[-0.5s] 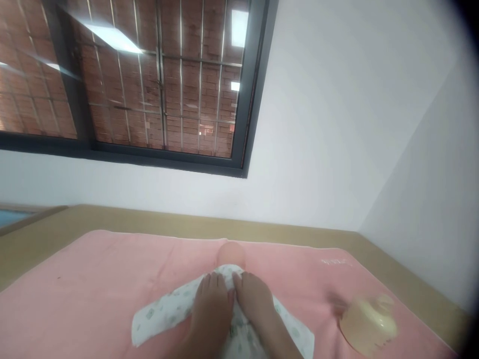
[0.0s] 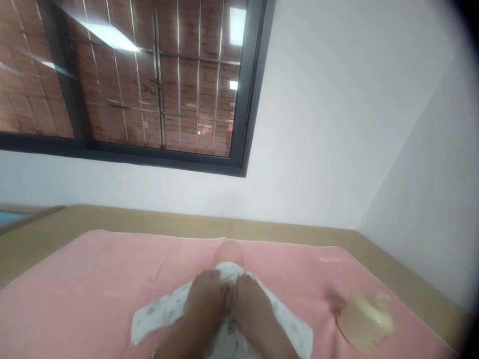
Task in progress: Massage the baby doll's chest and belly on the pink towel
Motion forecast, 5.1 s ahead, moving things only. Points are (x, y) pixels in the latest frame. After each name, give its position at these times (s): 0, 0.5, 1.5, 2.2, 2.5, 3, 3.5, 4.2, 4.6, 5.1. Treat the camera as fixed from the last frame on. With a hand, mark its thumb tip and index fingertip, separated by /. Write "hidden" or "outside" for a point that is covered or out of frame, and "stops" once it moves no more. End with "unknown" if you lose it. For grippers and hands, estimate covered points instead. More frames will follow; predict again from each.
baby doll in white patterned outfit: (229, 314) (224, 316) (228, 331) (231, 342) (231, 340) (231, 340) (230, 339) (231, 342) (228, 339) (227, 334)
left hand: (223, 284)/(222, 287) (222, 283)/(222, 286) (223, 284)/(220, 290) (222, 289)/(224, 292) (224, 282)/(223, 289) (230, 275)/(222, 284) (228, 273)/(220, 280) (228, 274)/(220, 282) (228, 276)/(220, 283) (227, 279)/(221, 287)
right hand: (235, 282)/(234, 286) (232, 281)/(233, 292) (235, 282)/(239, 295) (234, 280)/(241, 297) (236, 275)/(242, 290) (236, 273)/(243, 280) (236, 272)/(242, 277) (235, 272)/(242, 279) (234, 275)/(241, 280) (234, 277)/(240, 287)

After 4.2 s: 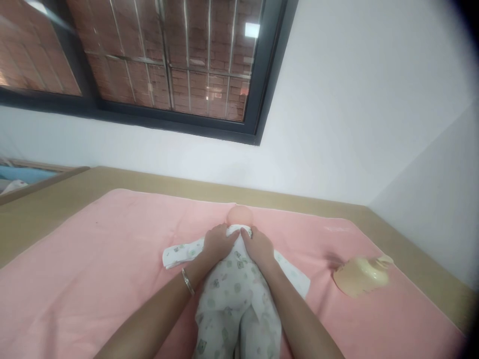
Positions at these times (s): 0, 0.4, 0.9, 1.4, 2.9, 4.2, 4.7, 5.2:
left hand: (237, 229)/(229, 235) (237, 231)/(229, 236) (237, 233)/(231, 239) (236, 233)/(231, 238) (235, 235)/(228, 239) (235, 241)/(231, 239) (230, 244)/(233, 242) (231, 240)/(231, 242)
right hand: (243, 228)/(249, 235) (242, 231)/(248, 235) (242, 232)/(247, 240) (242, 231)/(247, 239) (240, 236)/(247, 242) (244, 238)/(245, 243) (248, 232)/(249, 240) (247, 231)/(249, 241)

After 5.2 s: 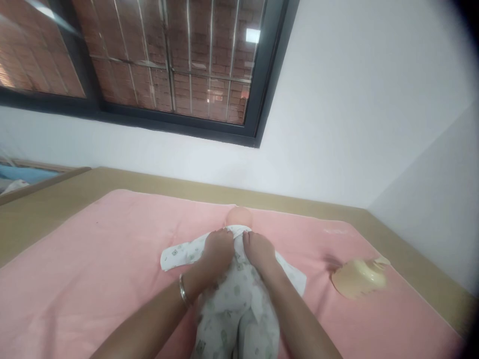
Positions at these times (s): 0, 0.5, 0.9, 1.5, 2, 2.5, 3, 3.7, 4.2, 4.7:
left hand: (230, 241)/(230, 244) (234, 234)/(231, 240) (232, 236)/(230, 240) (234, 233)/(228, 240) stops

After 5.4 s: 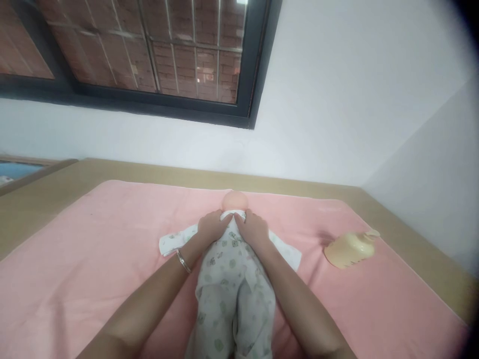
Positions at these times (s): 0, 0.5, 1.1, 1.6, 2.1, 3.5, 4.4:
left hand: (231, 214)/(224, 219) (228, 224)/(226, 228) (225, 228)/(224, 231) (223, 228)/(223, 228) (224, 224)/(226, 225) (225, 230)/(228, 231) (234, 215)/(228, 216)
right hand: (237, 215)/(245, 219) (235, 221)/(242, 225) (240, 219)/(244, 224) (235, 224)/(239, 231) (236, 222)/(239, 229) (236, 217)/(241, 221) (242, 214)/(247, 220)

